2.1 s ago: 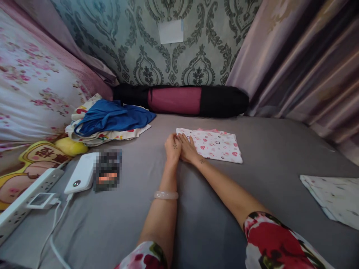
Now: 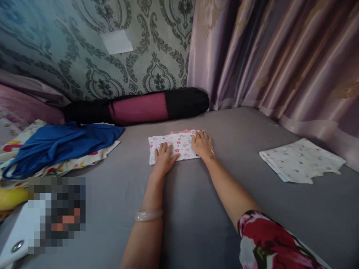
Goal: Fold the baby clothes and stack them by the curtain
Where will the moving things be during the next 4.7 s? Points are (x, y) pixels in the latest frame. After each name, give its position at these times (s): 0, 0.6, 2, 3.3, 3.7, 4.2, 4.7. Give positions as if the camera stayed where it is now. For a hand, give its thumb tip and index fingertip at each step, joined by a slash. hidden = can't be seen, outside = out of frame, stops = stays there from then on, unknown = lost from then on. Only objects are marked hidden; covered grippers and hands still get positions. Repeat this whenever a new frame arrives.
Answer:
white baby shorts with pink print: (180, 146) (180, 146) (181, 146) (187, 171) (185, 170) (184, 167) (184, 167)
left hand: (178, 155)/(172, 146) (172, 152)/(167, 144) (164, 141)/(164, 137) (147, 190)/(161, 177) (147, 185)/(161, 170) (184, 161)/(184, 153) (184, 161)/(183, 152)
right hand: (194, 136)/(197, 132) (199, 135)/(199, 129) (198, 135)/(197, 131) (227, 179)/(215, 179) (213, 170)/(204, 165) (187, 165)/(183, 154) (187, 163)/(183, 153)

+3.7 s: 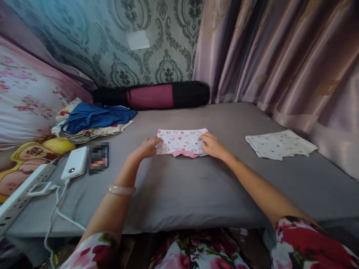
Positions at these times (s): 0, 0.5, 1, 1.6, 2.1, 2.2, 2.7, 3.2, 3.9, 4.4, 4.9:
left hand: (153, 149)/(165, 142) (183, 137)/(184, 132) (183, 137)/(183, 132) (179, 138)/(175, 133) (170, 135)/(166, 133) (170, 135)/(166, 133) (172, 133)/(167, 130) (173, 137)/(169, 133) (180, 139)/(176, 133) (171, 137)/(173, 132) (163, 133)/(166, 128)
right hand: (204, 142)/(198, 140) (185, 139)/(183, 133) (185, 138)/(183, 132) (192, 137)/(193, 132) (198, 134)/(202, 131) (199, 134)/(204, 131) (197, 133)/(200, 129) (195, 136)/(198, 131) (190, 137)/(193, 133) (179, 137)/(182, 132) (176, 137)/(179, 133)

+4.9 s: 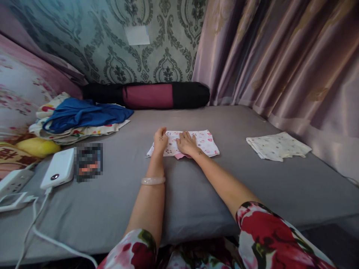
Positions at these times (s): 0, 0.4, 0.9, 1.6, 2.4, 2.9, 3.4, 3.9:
left hand: (163, 134)/(166, 128) (157, 134)/(160, 127) (152, 134)/(154, 129) (146, 134)/(147, 129) (164, 135)/(167, 129) (166, 137)/(170, 131) (170, 139)/(173, 134) (170, 139)/(173, 134)
right hand: (177, 139)/(179, 134) (168, 140)/(170, 135) (161, 139)/(163, 134) (153, 140)/(155, 135) (169, 140)/(170, 134) (175, 138)/(175, 132) (178, 139)/(177, 133) (182, 140)/(182, 134)

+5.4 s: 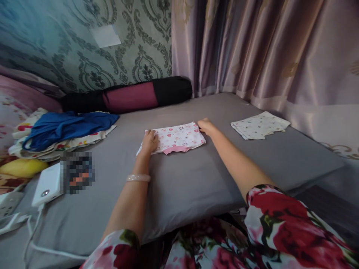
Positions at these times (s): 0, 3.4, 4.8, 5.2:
white baby shorts with pink print: (173, 138) (256, 123) (233, 124) (233, 124)
left hand: (156, 135)/(156, 132) (237, 129)/(233, 131) (223, 133)/(221, 132) (199, 134)/(200, 135)
right hand: (197, 123)/(196, 124) (285, 106)/(281, 105) (242, 121)/(242, 120) unknown

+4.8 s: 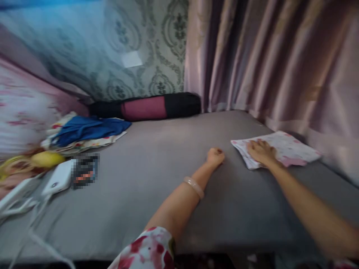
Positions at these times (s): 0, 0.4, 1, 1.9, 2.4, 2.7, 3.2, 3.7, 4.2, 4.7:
blue Pepsi baby T-shirt: (91, 129) (91, 129) (91, 129) (91, 129) (96, 125) (99, 124) (132, 126) (166, 126) (167, 126) (171, 128)
left hand: (226, 154)/(225, 153) (199, 151)/(200, 152) (170, 153)/(172, 154) (83, 144)/(85, 140) (80, 140)/(80, 139) (87, 129)/(83, 127) (130, 97)/(126, 98) (171, 92)/(171, 91) (173, 95)/(172, 87) (178, 93)/(176, 85)

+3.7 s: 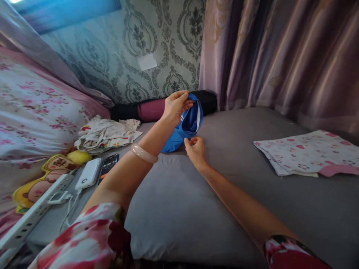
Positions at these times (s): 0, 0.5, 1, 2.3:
blue Pepsi baby T-shirt: (182, 127) (184, 127) (188, 129) (183, 145)
left hand: (190, 92)/(189, 90) (191, 95)/(191, 86) (198, 91)/(196, 83) (168, 121)/(168, 122)
right hand: (185, 139)/(190, 140) (196, 133)/(197, 131) (200, 130)/(200, 130) (190, 141)/(189, 137)

